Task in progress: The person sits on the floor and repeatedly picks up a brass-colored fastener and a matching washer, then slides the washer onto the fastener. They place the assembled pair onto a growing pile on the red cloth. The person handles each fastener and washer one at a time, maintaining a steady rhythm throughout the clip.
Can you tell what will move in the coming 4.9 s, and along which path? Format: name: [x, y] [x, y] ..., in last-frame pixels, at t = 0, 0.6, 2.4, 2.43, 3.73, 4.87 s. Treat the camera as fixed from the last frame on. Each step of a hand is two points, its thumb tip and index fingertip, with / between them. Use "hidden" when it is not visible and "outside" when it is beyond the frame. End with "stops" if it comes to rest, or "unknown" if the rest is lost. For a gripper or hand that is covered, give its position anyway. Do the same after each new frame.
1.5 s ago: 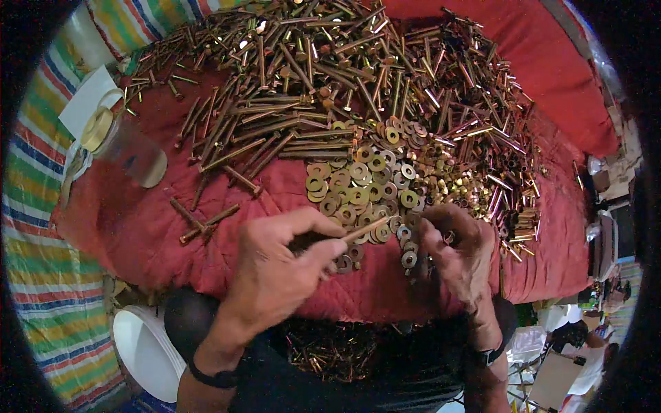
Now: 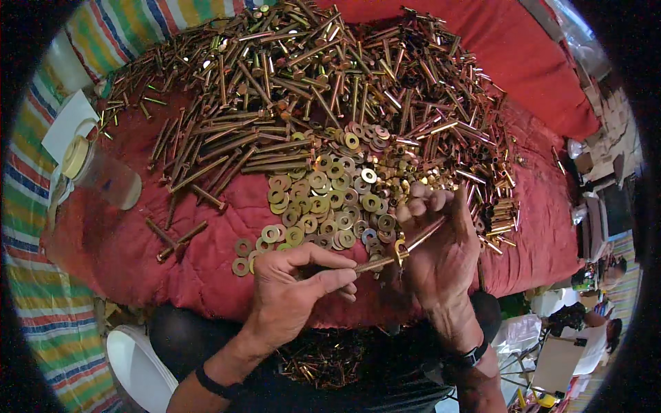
long brass hex bolt: [374, 264] [357, 255] [370, 273] [370, 272] hidden [380, 286]
flat brass washer: [400, 251] [377, 247] hidden hidden hidden hidden
brass sleeve tube: [427, 233] [439, 222] [387, 269] [387, 270] hidden [392, 280]
left hand: [349, 273]/[351, 265] [329, 266]/[330, 259] [356, 281]/[367, 271] [357, 282]/[367, 271] [401, 303]/[396, 288] [418, 276]/[413, 275]
right hand: [468, 192]/[443, 206] [403, 228]/[429, 198] [372, 292]/[376, 263] [372, 290]/[376, 264] [311, 186]/[293, 169] [434, 320]/[441, 301]

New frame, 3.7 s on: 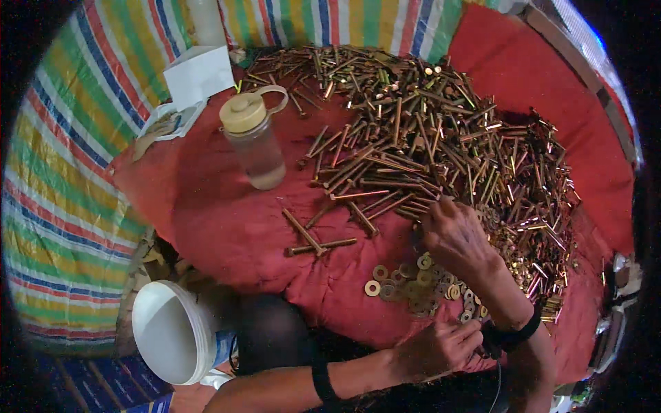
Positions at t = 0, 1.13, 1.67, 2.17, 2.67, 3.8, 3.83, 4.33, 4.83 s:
brass sleeve tube: hidden [474, 331] [478, 336] [480, 342] [478, 337] [477, 336] [476, 338] [476, 342] [476, 346]
left hand: [469, 352]/[472, 338] [493, 332]/[487, 332] [497, 343]/[490, 340] [496, 333]/[479, 335] [488, 332]/[475, 329] [486, 332]/[473, 329] [485, 333]/[472, 330] [485, 334]/[470, 334] [488, 348]/[472, 340]
right hand: [434, 239]/[425, 221] [495, 366]/[503, 354] [487, 368]/[500, 353] [485, 379]/[499, 358] [491, 371]/[505, 346] [492, 362]/[494, 349] [494, 363]/[497, 348] [502, 374]/[508, 351] [502, 392]/[495, 369]

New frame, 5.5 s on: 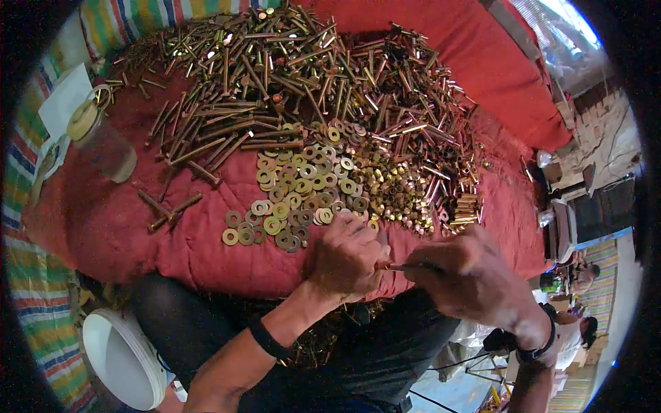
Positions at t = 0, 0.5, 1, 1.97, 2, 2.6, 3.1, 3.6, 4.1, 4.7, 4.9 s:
long brass hex bolt: [372, 265] [361, 252] [361, 255] [380, 265] [382, 265] [301, 242] [319, 235] [321, 267] [323, 272] [341, 268] [332, 259]
brass sleeve tube: [380, 265] [365, 251] [364, 253] hidden hidden [297, 250] [301, 261] [306, 273] [304, 277] [312, 266] [315, 262]
long brass hex bolt: [411, 268] [417, 262] [423, 277] [256, 133] stops
small brass nut: hidden hidden hidden hidden hidden hidden [371, 211] [360, 256] [367, 262] [376, 262] [368, 250]
left hand: [386, 255]/[370, 256] [397, 257]/[396, 210] [389, 249]/[389, 214] [380, 264]/[383, 254] [382, 264]/[385, 253] [315, 208]/[320, 207] [328, 233]/[333, 227] [333, 257]/[338, 269] [336, 264]/[339, 276] [349, 274]/[348, 262] [347, 267]/[344, 255]
right hand: [418, 269]/[418, 263] [433, 270]/[428, 265] [438, 290]/[434, 277] [411, 194]/[409, 183] [412, 204]/[410, 194] [384, 217]/[386, 207] [378, 218]/[377, 211] [365, 272]/[361, 245] [368, 275]/[366, 251] [382, 242]/[375, 251] [407, 234]/[382, 236]

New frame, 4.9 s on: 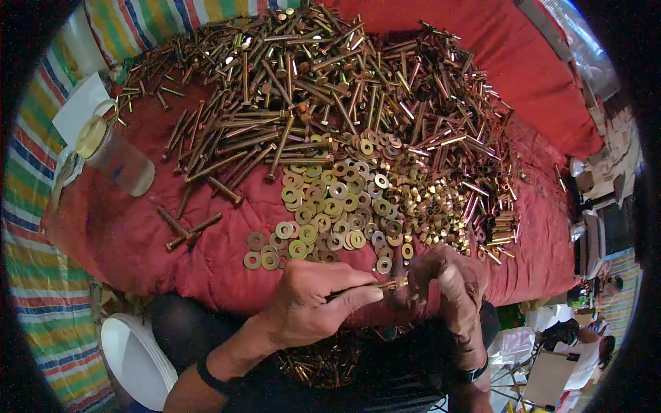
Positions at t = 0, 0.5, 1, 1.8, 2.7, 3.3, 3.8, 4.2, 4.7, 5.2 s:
long brass hex bolt: [362, 289] [364, 296] [364, 294] [377, 332] hidden hidden hidden hidden hidden hidden
small brass nut: [401, 282] [403, 293] [399, 296] [405, 338] hidden hidden hidden hidden hidden hidden
long brass hex bolt: [224, 191] [224, 191] [224, 191] [224, 191] [224, 161] [280, 232] [330, 250] [341, 257] [346, 261] [373, 259]
flat brass washer: hidden hidden hidden hidden hidden [359, 237] [377, 242] [386, 246] [378, 251] [380, 256]
brass sleeve tube: hidden hidden hidden hidden [480, 181] [372, 246] [394, 243] [405, 249] [397, 261] [429, 222]
left hand: [376, 299]/[374, 285] [375, 305]/[373, 296] [374, 302]/[374, 295] [369, 313]/[374, 310] [221, 168]/[222, 154] [269, 231]/[262, 227] [311, 258]/[302, 255] [328, 269]/[327, 268] [335, 277]/[342, 274] [353, 268]/[347, 266]
right hand: [445, 268]/[417, 265] [402, 296]/[405, 280] [396, 301]/[401, 282] [433, 260]/[432, 261] [465, 200]/[458, 184] [373, 254]/[371, 240] [385, 257]/[384, 248] [389, 253]/[391, 244] [378, 274]/[383, 257] [466, 190]/[422, 181]

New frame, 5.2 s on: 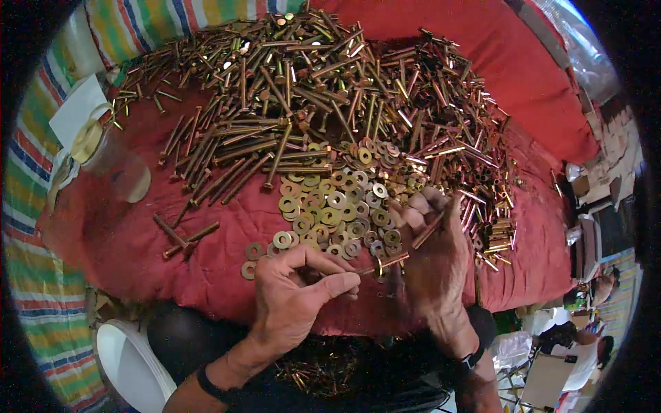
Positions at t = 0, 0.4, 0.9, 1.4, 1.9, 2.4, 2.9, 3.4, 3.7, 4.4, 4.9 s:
long brass hex bolt: [372, 268] [361, 259] [366, 259] [325, 286] [346, 279] [342, 279] [343, 290] [349, 305] [351, 296] [350, 301] [359, 302]
flat brass washer: [379, 266] [365, 259] [358, 261] hidden hidden hidden hidden hidden hidden hidden hidden
brass sleeve tube: [428, 231] [409, 238] [436, 228] [335, 279] [324, 282] [317, 282] [320, 297] [323, 313] [328, 302] [323, 303] [330, 308]
small brass nut: hidden hidden hidden hidden hidden [417, 238] [399, 276] [388, 298] [393, 289] [392, 297] [395, 295]
left hand: [352, 278]/[346, 276] [342, 271]/[338, 266] [336, 272]/[330, 268] [331, 259]/[341, 245] [351, 285]/[357, 276] [352, 287]/[355, 278] [354, 293]/[357, 296] [353, 300]/[357, 309] [363, 299]/[360, 285] [364, 305]/[359, 299] [367, 309]/[364, 299]
right hand: [465, 199]/[421, 190] [434, 201]/[401, 207] [427, 222]/[435, 197] [338, 280]/[342, 237] [403, 255]/[412, 245] [429, 244]/[419, 225] [403, 285]/[398, 267] [390, 314]/[392, 289] [394, 311]/[390, 277] [397, 309]/[389, 280] [431, 286]/[410, 285]

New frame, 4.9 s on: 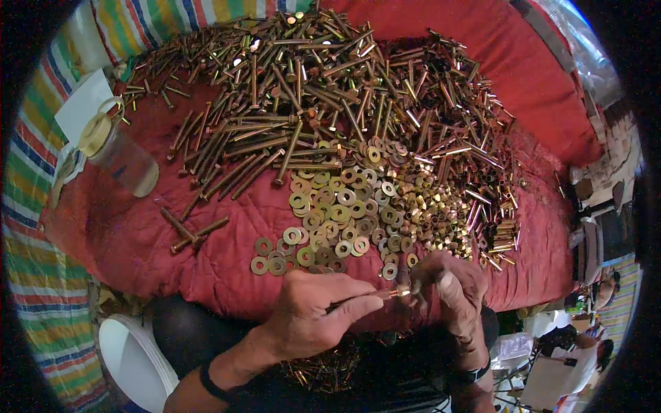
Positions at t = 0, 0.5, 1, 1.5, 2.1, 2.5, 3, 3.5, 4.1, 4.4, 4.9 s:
long brass hex bolt: [179, 226] [179, 226] [179, 226] [179, 226] [179, 226] [204, 216] [240, 201] [325, 258] [355, 268] [360, 273] [365, 277]
brass sleeve tube: hidden hidden hidden hidden hidden hidden hidden [453, 220] [426, 271] [431, 269] [423, 277]
flat brass washer: hidden hidden hidden hidden hidden hidden hidden hidden [394, 260] [395, 261] [384, 270]
left hand: [376, 305]/[372, 295] [373, 304]/[374, 295] [373, 304]/[375, 297] [377, 309]/[377, 308] [213, 231]/[219, 209] [196, 231]/[199, 212] [222, 225]/[233, 203] [264, 249]/[321, 226] [342, 271]/[348, 263] [352, 283]/[351, 270] [355, 286]/[365, 272]
right hand: [438, 283]/[417, 282] [406, 293]/[410, 269] [401, 308]/[402, 277] [394, 300]/[400, 290] [476, 206]/[482, 189] [474, 204]/[476, 191] [476, 192]/[480, 185] [450, 244]/[433, 224] [400, 273]/[404, 263] [406, 267]/[409, 259] [406, 284]/[405, 258]

